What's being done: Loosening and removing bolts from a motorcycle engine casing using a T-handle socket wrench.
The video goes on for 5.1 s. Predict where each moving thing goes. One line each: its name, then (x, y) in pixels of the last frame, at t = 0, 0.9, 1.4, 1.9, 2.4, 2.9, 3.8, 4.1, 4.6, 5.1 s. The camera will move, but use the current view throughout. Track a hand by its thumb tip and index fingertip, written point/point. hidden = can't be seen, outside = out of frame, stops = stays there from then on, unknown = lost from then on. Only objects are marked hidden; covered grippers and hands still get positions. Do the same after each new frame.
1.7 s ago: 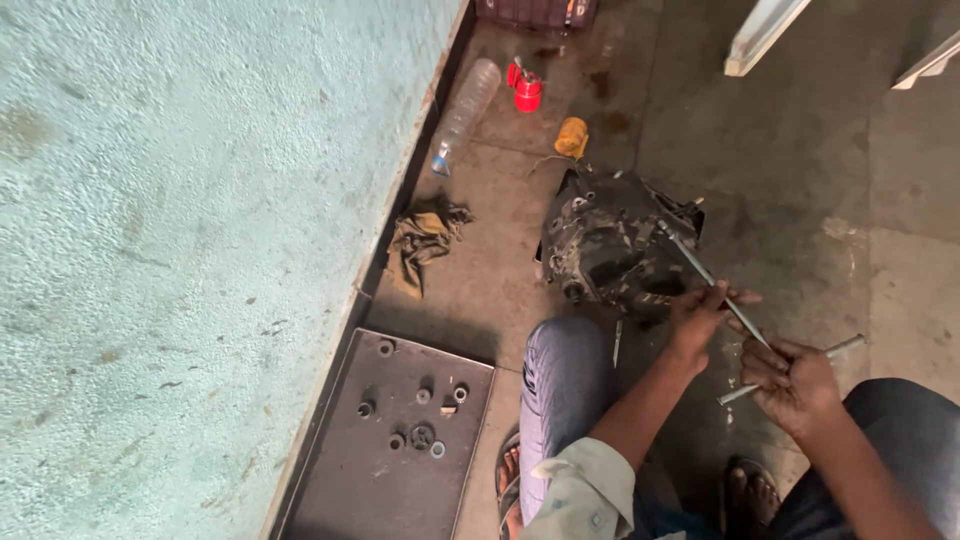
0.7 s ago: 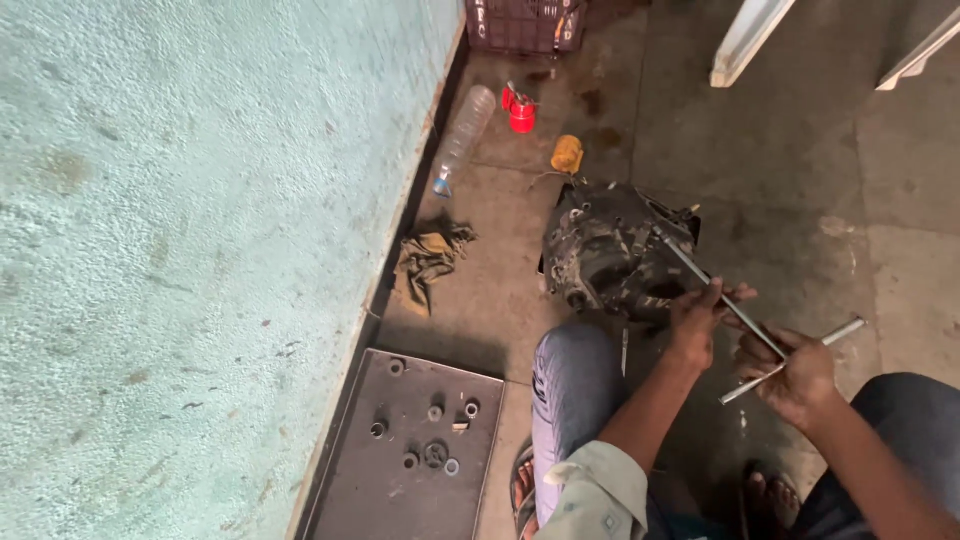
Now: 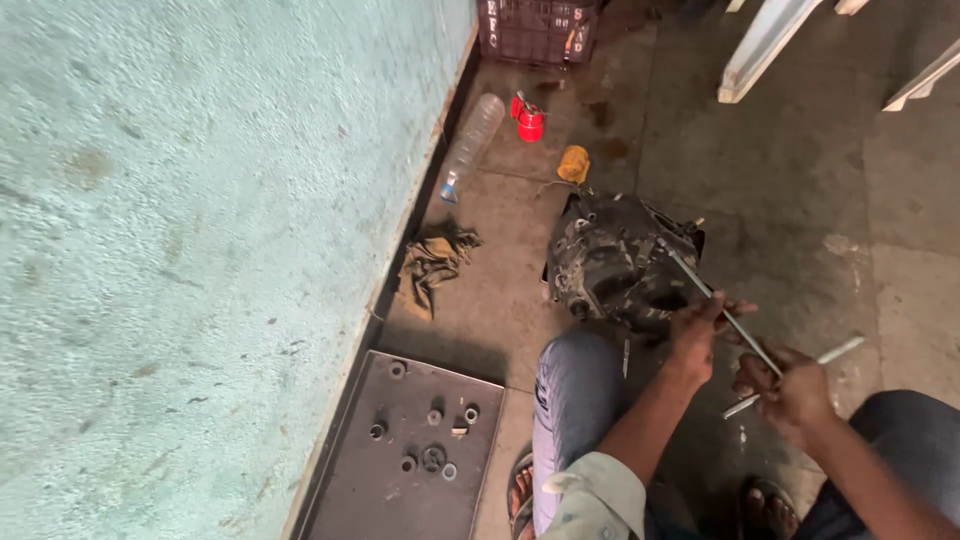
metal T-handle socket wrench: (725, 310) (716, 312) (710, 311) (702, 313) (701, 321) (699, 315) (701, 316) (698, 317) (696, 312) (688, 311)
left hand: (716, 293)/(731, 305) (713, 292)/(725, 304) (706, 297)/(715, 312) (699, 293)/(708, 304) (694, 297)/(701, 310) (694, 298)/(700, 311) (696, 298)/(703, 313) (690, 301)/(701, 314) (690, 297)/(705, 310) (680, 298)/(696, 309)
right hand: (765, 335)/(726, 341) (767, 333)/(725, 343) (760, 348)/(791, 317) (753, 358)/(752, 341) (747, 392)/(750, 355) (762, 369)/(746, 370) (743, 349)/(725, 343) (721, 384)/(717, 347) (723, 377)/(722, 345) (720, 344)/(713, 335)

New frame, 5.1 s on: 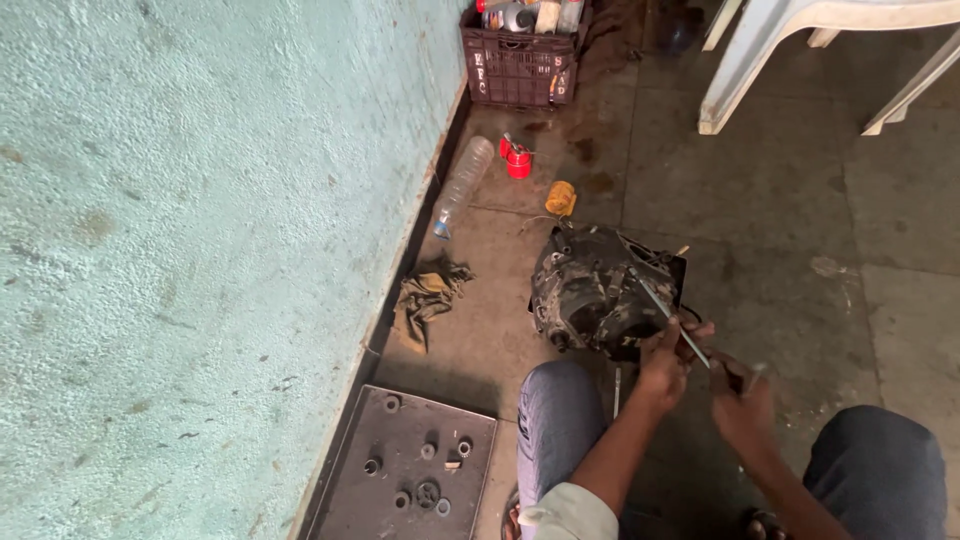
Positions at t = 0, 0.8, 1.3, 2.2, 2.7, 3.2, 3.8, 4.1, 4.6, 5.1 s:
metal T-handle socket wrench: (681, 332) (691, 331) (692, 333) (677, 329) (680, 323) (677, 316) (651, 318) stops
left hand: (672, 318)/(689, 329) (685, 316)/(699, 325) (688, 315)/(697, 324) (675, 310)/(683, 317) (675, 304)/(691, 313) (677, 307)/(689, 313) (658, 316)/(678, 320) (658, 314)/(678, 319) (661, 318)/(679, 322) (653, 311)/(669, 317)
right hand: (714, 363)/(707, 355) (752, 412)/(737, 375) (754, 384)/(731, 388) (733, 394)/(736, 392) (745, 399)/(724, 373) (709, 346)/(701, 337) (678, 366)/(676, 345) (674, 363)/(668, 337) (685, 348)/(668, 344) (741, 397)/(762, 360)

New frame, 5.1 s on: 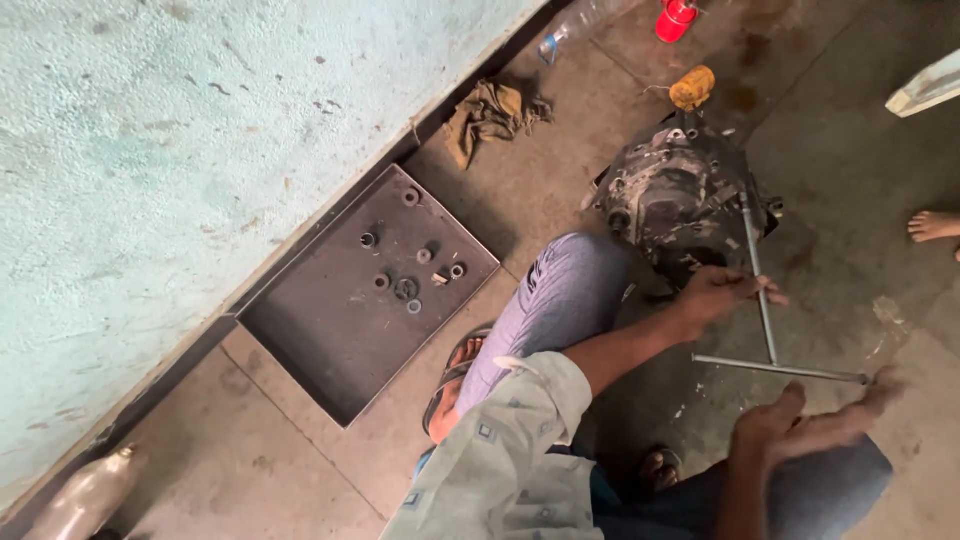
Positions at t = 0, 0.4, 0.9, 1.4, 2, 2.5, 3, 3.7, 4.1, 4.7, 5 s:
metal T-handle socket wrench: (759, 283) (768, 288) (959, 539) outside outside outside outside outside outside (758, 322) (772, 286)
left hand: (764, 276)/(773, 290) (768, 284)/(776, 283) outside outside outside outside outside outside outside (758, 237)/(771, 248) (759, 224)/(775, 227)
right hand: (834, 396)/(882, 377) (771, 357)/(781, 341) (869, 484)/(894, 482) outside (943, 441)/outside (933, 390)/outside (953, 385)/outside outside (926, 381)/outside (758, 398)/(775, 366) (771, 344)/(781, 325)

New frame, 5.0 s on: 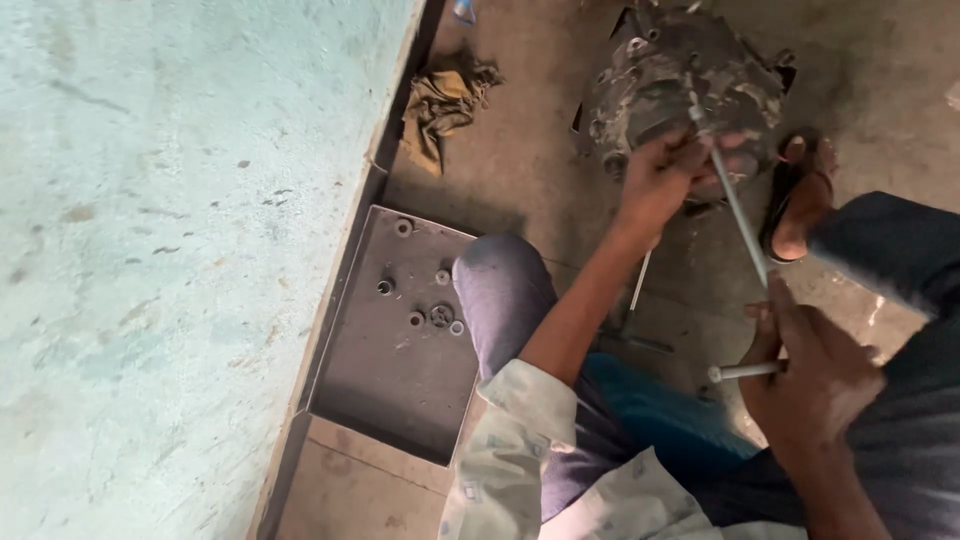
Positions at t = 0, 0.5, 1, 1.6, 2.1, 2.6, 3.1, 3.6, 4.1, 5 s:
metal T-handle socket wrench: (742, 225) (725, 205) (748, 206) (755, 200) (757, 203) (759, 200) (791, 202) (782, 199) (780, 201) (794, 191)
left hand: (703, 144)/(725, 137) (721, 169)/(729, 153) (752, 198)/(743, 151) (747, 195)/(734, 149) (752, 195)/(741, 158) (767, 192)/(777, 201) (788, 174)/(803, 188) (781, 173)/(801, 186) (776, 175)/(795, 183) (779, 160)/(799, 170)
right hand: (761, 312)/(766, 282) (735, 272)/(745, 241) (763, 269)/(771, 249) (782, 265)/(776, 239) (775, 257)/(775, 237) (802, 271)/(796, 248) (796, 301)/(843, 274) (812, 281)/(839, 266) (880, 284)/(851, 274) (818, 265)/(829, 249)

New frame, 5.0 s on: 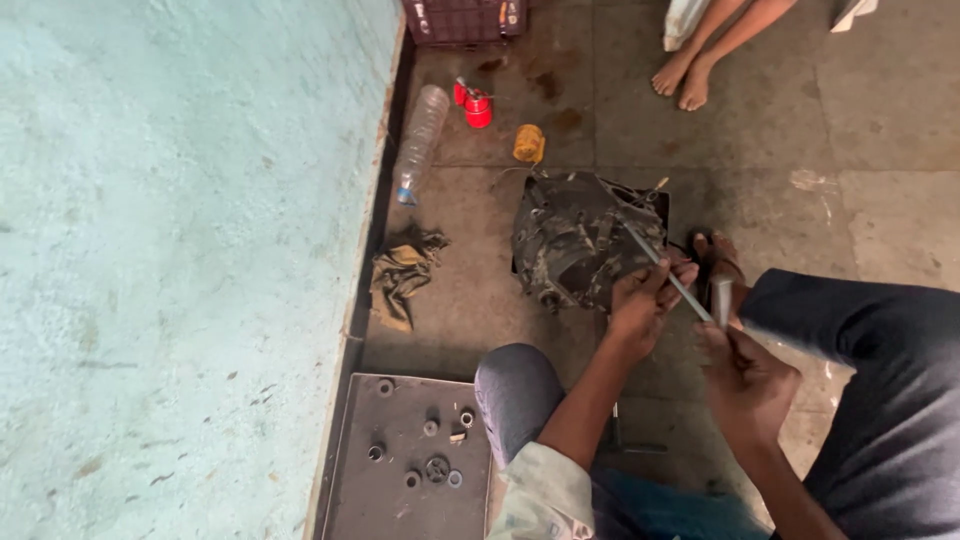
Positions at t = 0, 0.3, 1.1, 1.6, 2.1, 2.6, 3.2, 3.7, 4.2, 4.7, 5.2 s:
metal T-handle socket wrench: (677, 283) (679, 286) (665, 285) (666, 283) (660, 285) (664, 271) (655, 276) stops
left hand: (662, 264)/(682, 267) (666, 274)/(683, 274) (659, 273)/(675, 272) (660, 273)/(674, 273) (659, 271)/(670, 274) (665, 266)/(684, 271) (650, 266)/(667, 267) (647, 265)/(664, 267) (642, 263)/(659, 268) (641, 260)/(657, 262) (651, 268)/(669, 272)
right hand: (706, 335)/(711, 322) (703, 316)/(703, 316) (703, 352)/(691, 307) (704, 332)/(689, 297) (687, 308)/(685, 310) (689, 311)/(686, 302) (674, 316)/(671, 293) (673, 317)/(667, 292) (669, 327)/(662, 290) (669, 298)/(666, 301) (667, 315)/(664, 293)

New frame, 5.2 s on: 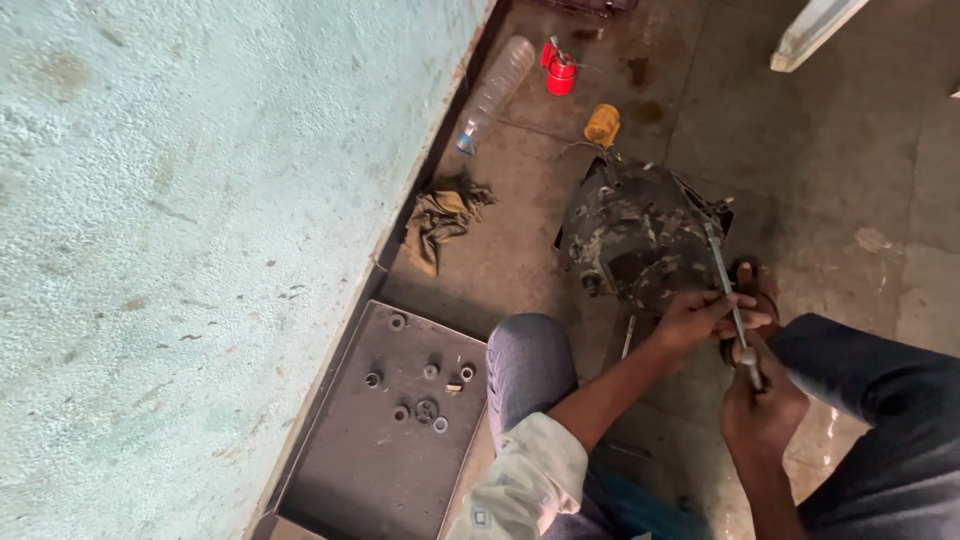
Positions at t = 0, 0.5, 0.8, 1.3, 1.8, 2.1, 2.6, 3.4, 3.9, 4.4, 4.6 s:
metal T-handle socket wrench: (732, 305) (720, 299) (723, 301) (716, 303) (725, 310) (733, 325) (736, 327) (738, 331) (712, 296) (675, 276) (675, 272)
left hand: (734, 296)/(750, 306) (716, 286)/(731, 296) (718, 289)/(734, 297) (711, 286)/(729, 293) (720, 299)/(738, 308) (739, 330)/(749, 347) (741, 330)/(748, 340) (742, 329)/(749, 337) (725, 301)/(730, 317) (681, 272)/(697, 274) (682, 271)/(696, 276)
right hand: (749, 351)/(751, 328) (734, 351)/(735, 320) (736, 352)/(733, 321) (726, 337)/(729, 320) (735, 367)/(739, 337) (744, 378)/(754, 353) (748, 374)/(754, 348) (755, 365)/(748, 353) (722, 359)/(734, 336) (685, 325)/(689, 308) (686, 324)/(690, 309)

